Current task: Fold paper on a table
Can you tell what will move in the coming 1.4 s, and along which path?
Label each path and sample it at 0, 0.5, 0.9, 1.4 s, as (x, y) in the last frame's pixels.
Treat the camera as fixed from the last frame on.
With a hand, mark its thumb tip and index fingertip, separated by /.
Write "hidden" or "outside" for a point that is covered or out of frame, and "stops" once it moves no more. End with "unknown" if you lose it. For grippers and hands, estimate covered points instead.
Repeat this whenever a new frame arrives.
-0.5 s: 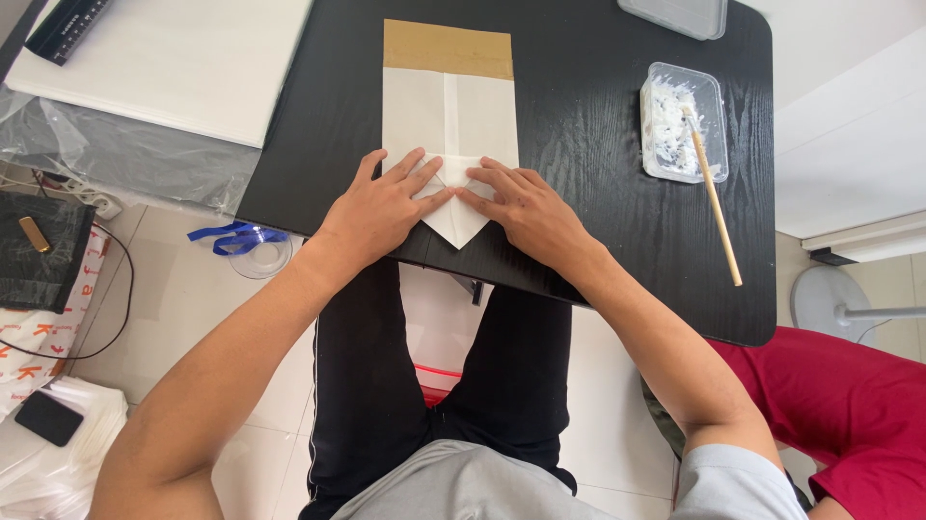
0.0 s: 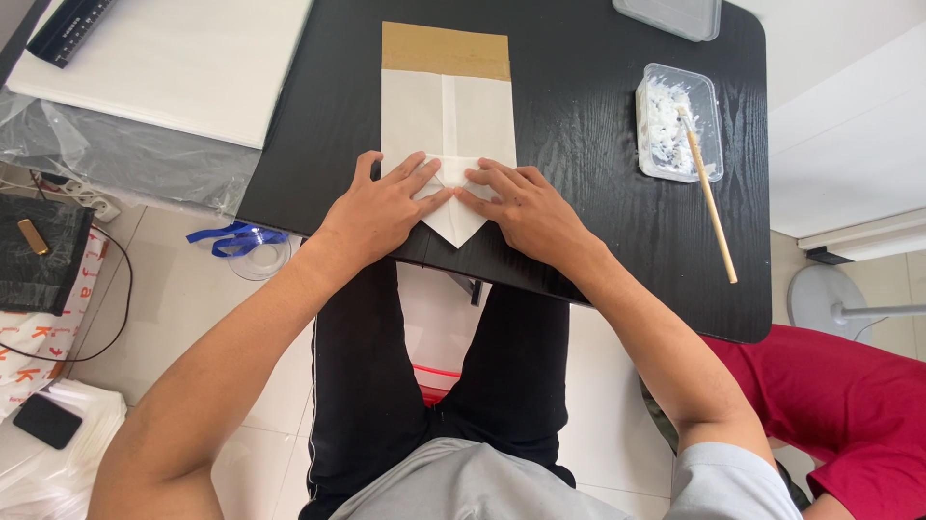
left hand: (415, 200)/(449, 196) (421, 190)/(442, 194) (421, 188)/(445, 195) (417, 169)/(424, 166)

